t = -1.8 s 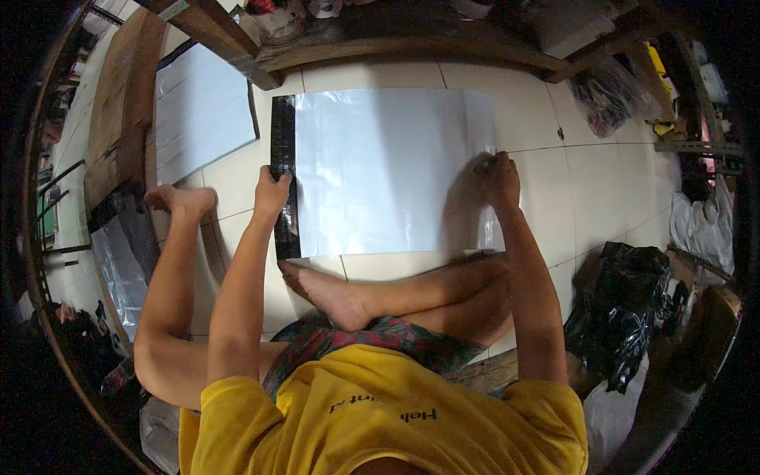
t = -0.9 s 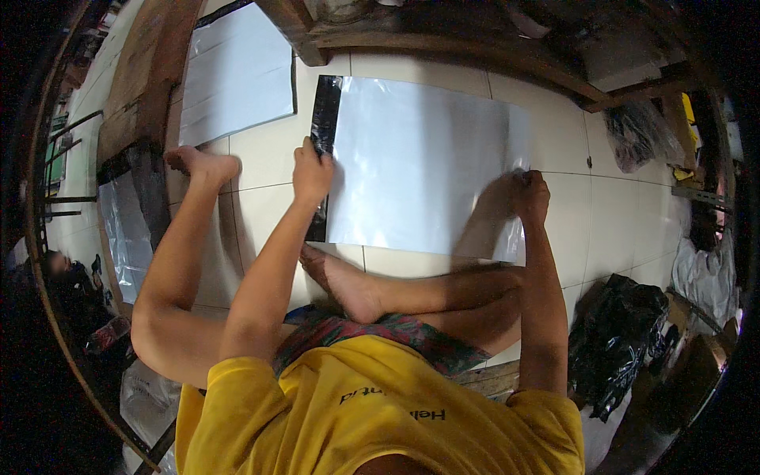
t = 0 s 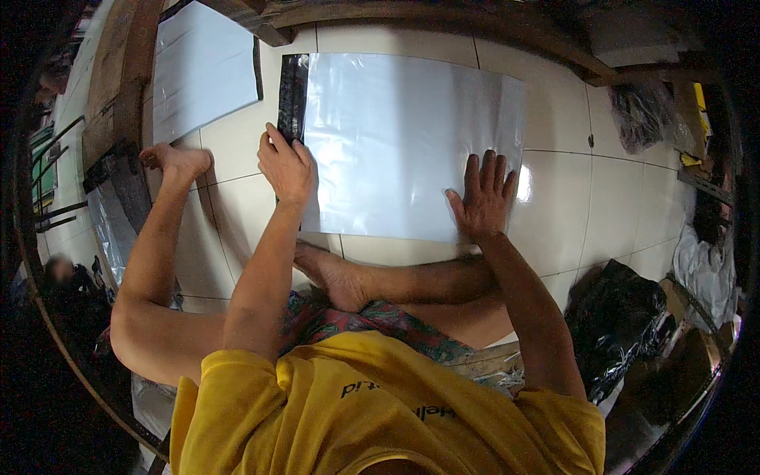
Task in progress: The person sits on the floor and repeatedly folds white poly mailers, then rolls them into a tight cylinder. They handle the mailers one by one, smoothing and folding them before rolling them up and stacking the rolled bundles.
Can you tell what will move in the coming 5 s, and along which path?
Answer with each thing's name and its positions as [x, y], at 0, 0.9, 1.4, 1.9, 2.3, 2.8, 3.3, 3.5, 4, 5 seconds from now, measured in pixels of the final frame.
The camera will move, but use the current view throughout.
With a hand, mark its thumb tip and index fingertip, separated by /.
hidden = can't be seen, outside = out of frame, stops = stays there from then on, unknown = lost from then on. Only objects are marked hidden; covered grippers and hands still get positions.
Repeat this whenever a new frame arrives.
stack of white poly mailers with black flaps: [404, 146] [399, 143] [399, 143] [399, 143] [399, 143] [399, 143] [399, 143] [397, 147] [404, 142] [403, 131]
left hand: [297, 141]/[268, 125] [338, 173]/[317, 142] [389, 152]/[371, 123] [382, 90]/[361, 58] [357, 86]/[337, 58] [455, 225]/[455, 185] [363, 189]/[350, 156] [393, 232]/[397, 213] [390, 227]/[390, 215] [325, 201]/[326, 188]
right hand: [450, 190]/[477, 157] [472, 151]/[498, 121] [470, 111]/[493, 75] [471, 110]/[490, 76] [458, 185]/[480, 148] [447, 204]/[466, 165] [451, 198]/[467, 160] [431, 233]/[427, 209] [429, 221]/[427, 206] [502, 209]/[495, 199]

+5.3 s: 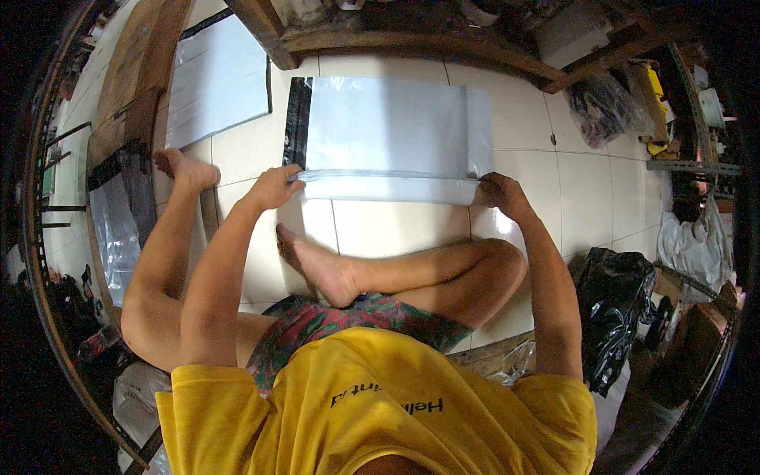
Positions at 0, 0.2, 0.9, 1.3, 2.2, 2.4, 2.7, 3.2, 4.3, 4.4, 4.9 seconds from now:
stack of white poly mailers with black flaps: [388, 140] [388, 141] [391, 145] [389, 154] [376, 119] [378, 149] [367, 167] [403, 100] [445, 135] [463, 147] [398, 184]
left hand: [302, 184]/[298, 176] [305, 181]/[298, 166] [306, 182]/[302, 173] [344, 192]/[352, 169] [377, 123]/[365, 105] [369, 142]/[368, 151] [356, 137]/[351, 139] [405, 173]/[336, 108] [379, 199]/[371, 161] [384, 203]/[373, 162] [394, 206]/[359, 162]
right hand: [484, 187]/[480, 182] [481, 187]/[480, 168] [476, 188]/[476, 171] [483, 185]/[493, 161] [427, 149]/[434, 131] [412, 145]/[412, 162] [401, 179]/[395, 179] [362, 197]/[361, 144] [379, 188]/[380, 139] [405, 223]/[400, 178] [205, 134]/outside

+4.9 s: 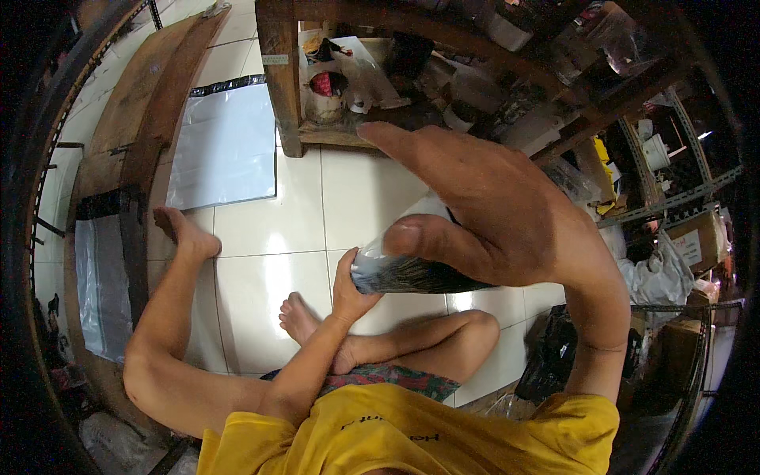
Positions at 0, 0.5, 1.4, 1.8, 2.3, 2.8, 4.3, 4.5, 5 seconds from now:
stack of white poly mailers with black flaps: [410, 268] [405, 253] [415, 258] [414, 241] [397, 257] [408, 259] [399, 214] [405, 208] [391, 195]
left hand: [384, 288]/[354, 250] [368, 285]/[354, 247] [388, 283]/[366, 238] [389, 283]/[356, 240] [382, 284]/[358, 244] [380, 284]/[365, 242] [387, 287]/[360, 239] [391, 280]/[363, 230] [382, 253]/[369, 238]
right hand: [403, 234]/[389, 113] [386, 205]/[372, 126] [366, 218]/[361, 126] [395, 186]/[379, 75] [356, 199]/[354, 89] [383, 187]/[375, 87] [620, 127]/[551, 50] [542, 183]/[499, 147] [398, 263]/[399, 233]

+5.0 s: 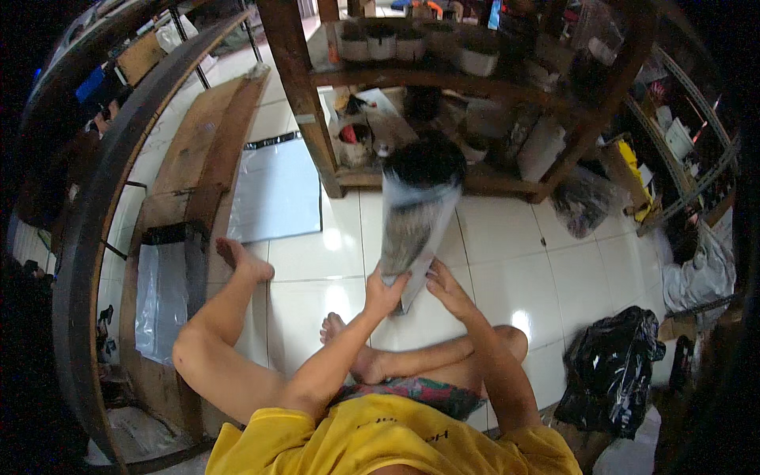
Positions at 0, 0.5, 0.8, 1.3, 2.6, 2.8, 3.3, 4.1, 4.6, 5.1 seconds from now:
stack of white poly mailers with black flaps: [416, 223] [467, 270] [453, 253] [388, 245] [384, 235] [387, 259] [364, 238] [396, 241] [420, 236] [425, 238]
left hand: [409, 273]/[399, 261] [428, 248]/[444, 238] [389, 261]/[410, 244] [373, 273]/[409, 257] [396, 308]/[374, 266] [393, 312]/[380, 280] [394, 309]/[379, 271] [401, 309]/[383, 269] [401, 301]/[387, 253] [402, 307]/[394, 255]
right hand: [425, 282]/[428, 258] [609, 290]/[561, 227] [384, 128]/[406, 159] [393, 285]/[349, 196] [371, 251]/[338, 172] [335, 230]/[327, 135] [305, 242]/[307, 155] [383, 283]/[361, 158] [405, 287]/[458, 192] [393, 302]/[407, 253]

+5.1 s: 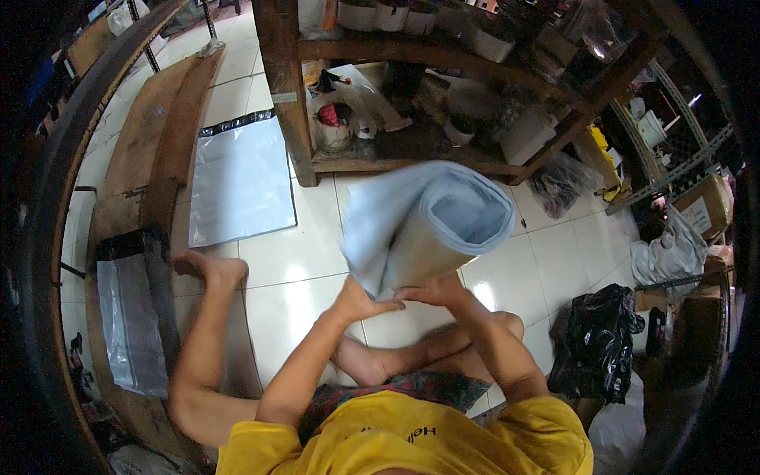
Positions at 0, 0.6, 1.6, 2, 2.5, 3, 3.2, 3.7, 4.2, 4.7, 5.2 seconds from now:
stack of white poly mailers with black flaps: [420, 230] [408, 236] [405, 243] [403, 234] [414, 244] [388, 240] [403, 233] [385, 233] [367, 225] [392, 230] [413, 231]
left hand: [403, 305]/[387, 250] [389, 309]/[376, 251] [390, 316]/[377, 268] [396, 309]/[379, 264] [398, 308]/[377, 272] [389, 307]/[379, 273] [391, 301]/[378, 262] [386, 295]/[376, 270] [381, 299]/[374, 266] [395, 298]/[388, 270] [410, 300]/[391, 256]
right hand: [395, 303]/[400, 247] [399, 323]/[398, 255] [399, 311]/[401, 260] [393, 304]/[406, 260] [397, 308]/[402, 260] [402, 320]/[406, 241] [408, 315]/[408, 257] [413, 311]/[411, 238] [399, 304]/[420, 245] [385, 306]/[427, 246] [394, 292]/[437, 261]

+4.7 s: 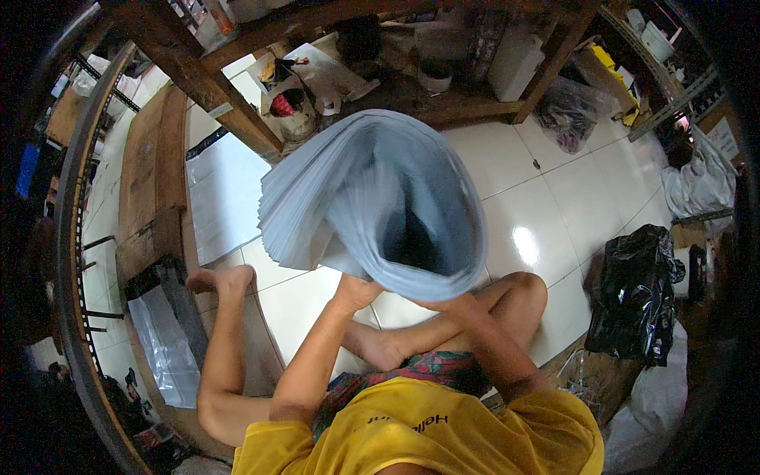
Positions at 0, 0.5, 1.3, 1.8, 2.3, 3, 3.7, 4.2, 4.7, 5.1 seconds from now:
stack of white poly mailers with black flaps: [380, 205] [405, 202] [458, 202] [474, 196] [444, 196] [434, 188] [443, 195] [454, 201] stops
left hand: [397, 277]/[387, 247] [409, 280]/[386, 233] [434, 280]/[389, 230] [430, 277]/[389, 233] [432, 273]/[391, 231] [431, 269]/[392, 221] [434, 272]/[398, 225] [437, 274]/[400, 229] stops
right hand: [383, 289]/[421, 216] [396, 270]/[439, 229] [463, 214]/[465, 36] [401, 130]/[407, 46] [467, 150]/[470, 120] [481, 144]/[461, 117] [480, 134]/[473, 112] [469, 147]/[471, 130] [481, 169]/[471, 146] [457, 194]/[418, 146]

